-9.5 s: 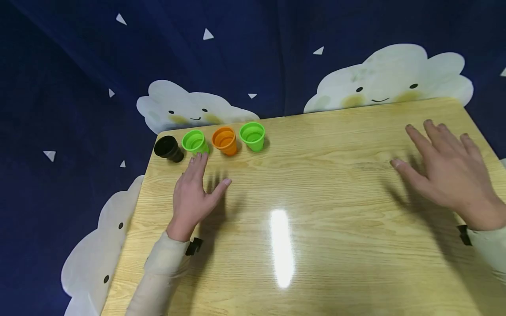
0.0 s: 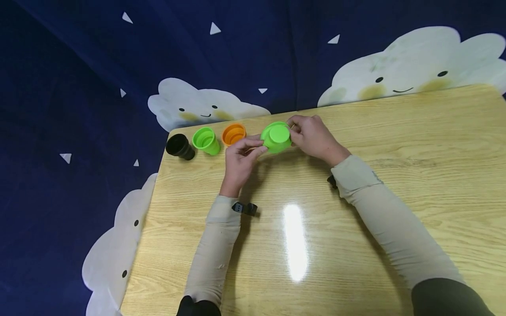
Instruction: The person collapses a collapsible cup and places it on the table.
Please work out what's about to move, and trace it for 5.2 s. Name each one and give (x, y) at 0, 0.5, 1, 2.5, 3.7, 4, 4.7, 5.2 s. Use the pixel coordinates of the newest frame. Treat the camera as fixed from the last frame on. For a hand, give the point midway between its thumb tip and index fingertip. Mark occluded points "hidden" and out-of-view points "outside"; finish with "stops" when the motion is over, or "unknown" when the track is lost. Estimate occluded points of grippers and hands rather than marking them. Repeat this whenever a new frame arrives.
green collapsible cup: (277, 137) (277, 137) (275, 139) (266, 135) (271, 131) (272, 131) (270, 131) (268, 134)
right hand: (287, 130) (287, 130) (285, 130) (280, 141) (282, 135) stops

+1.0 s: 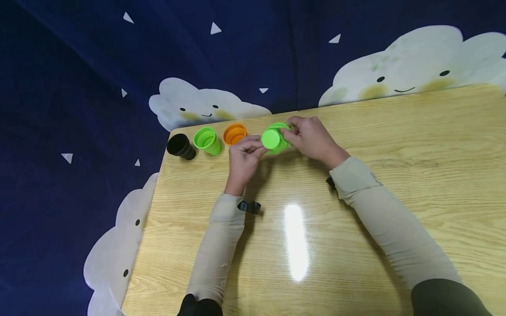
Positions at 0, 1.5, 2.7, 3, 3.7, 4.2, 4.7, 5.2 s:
right hand: (286, 130) (280, 140) (283, 135) stops

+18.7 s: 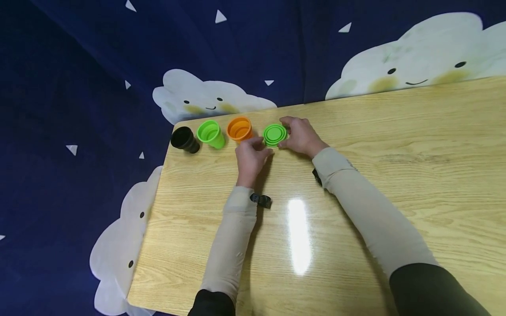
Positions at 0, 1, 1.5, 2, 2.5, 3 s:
left hand: (270, 144) (240, 145) (239, 137) (240, 134) (238, 132) (242, 131)
right hand: (281, 132) (265, 127) (254, 127) (248, 130) (246, 127) (253, 124)

